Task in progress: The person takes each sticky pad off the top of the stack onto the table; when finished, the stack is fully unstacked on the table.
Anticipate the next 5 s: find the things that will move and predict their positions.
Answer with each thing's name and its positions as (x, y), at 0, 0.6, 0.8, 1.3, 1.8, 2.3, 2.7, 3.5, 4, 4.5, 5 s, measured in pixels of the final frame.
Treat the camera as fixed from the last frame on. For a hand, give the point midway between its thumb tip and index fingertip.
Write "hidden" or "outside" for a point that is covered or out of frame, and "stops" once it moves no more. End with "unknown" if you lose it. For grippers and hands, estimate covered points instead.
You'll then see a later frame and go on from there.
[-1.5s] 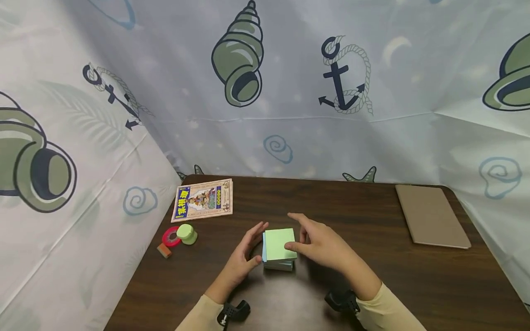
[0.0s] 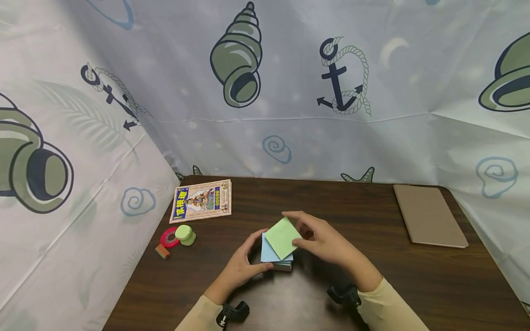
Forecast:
green sticky pad: (283, 238) (296, 228) (302, 219) (300, 199) (286, 199) (281, 201) stops
right hand: (281, 228) (298, 218) (303, 212) (303, 197) (288, 197) (283, 199) (284, 200) (293, 202) (291, 218) (285, 235) (279, 248)

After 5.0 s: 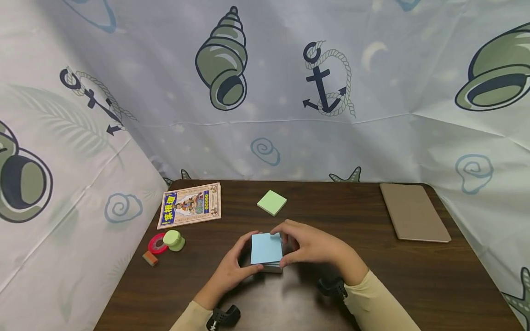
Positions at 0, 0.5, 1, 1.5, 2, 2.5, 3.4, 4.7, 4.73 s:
blue sticky pad: (267, 248) (266, 248) (267, 249) (272, 244) (274, 234) (273, 226) (287, 206) (304, 202) (303, 203)
right hand: (269, 249) (266, 246) (267, 246) (272, 242) (275, 230) (274, 221) (286, 206) (301, 206) (301, 207)

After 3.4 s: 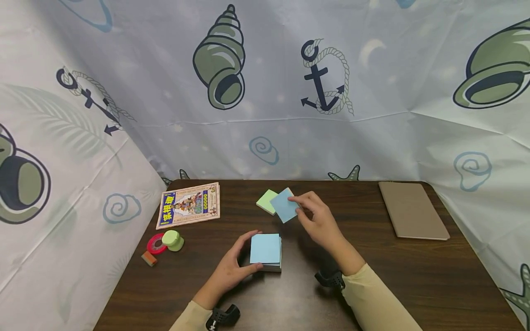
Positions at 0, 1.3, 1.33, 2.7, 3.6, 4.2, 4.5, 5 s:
blue sticky pad: (286, 205) (303, 202) stops
blue sticky pad: (265, 248) (265, 248) (265, 248) (265, 248) (265, 248) (267, 250) (267, 250) (276, 247)
right hand: (285, 205) (300, 206) (300, 206) (300, 202) (262, 235) (263, 248) (263, 249) (272, 245)

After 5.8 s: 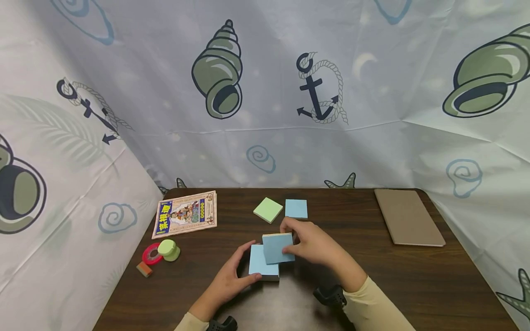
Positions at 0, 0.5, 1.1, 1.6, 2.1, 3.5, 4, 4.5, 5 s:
blue sticky pad: (278, 248) (292, 231) (312, 215) (323, 209) stops
right hand: (277, 243) (285, 217) (309, 205) (322, 202) (316, 209) (310, 206) (289, 215) (269, 241) (258, 261)

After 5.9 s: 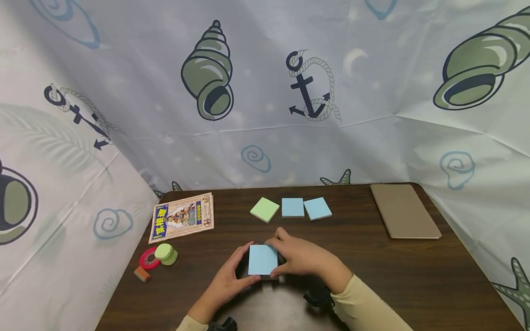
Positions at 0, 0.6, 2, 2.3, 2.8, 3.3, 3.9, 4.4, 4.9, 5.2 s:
blue sticky pad: (263, 259) (272, 252) (329, 212) (341, 208) (348, 206) stops
right hand: (260, 260) (269, 251) (321, 202) (337, 197) (345, 200) (342, 208) (342, 210) (340, 207) (312, 208) (285, 222)

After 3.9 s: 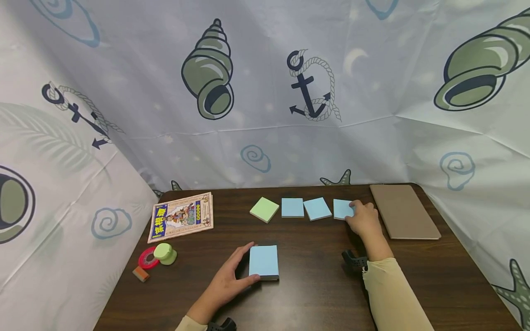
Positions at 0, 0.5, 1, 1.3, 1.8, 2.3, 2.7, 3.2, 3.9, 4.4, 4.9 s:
blue sticky pad: (263, 260) (263, 260) (263, 260) (263, 260) (263, 260) (264, 261) (265, 258) (266, 257) (268, 245) (284, 226) (281, 228)
right hand: (342, 210) (340, 207) (312, 208) (285, 222) (262, 250) (263, 260) (264, 257) (267, 256) (269, 236) (282, 223) (280, 225)

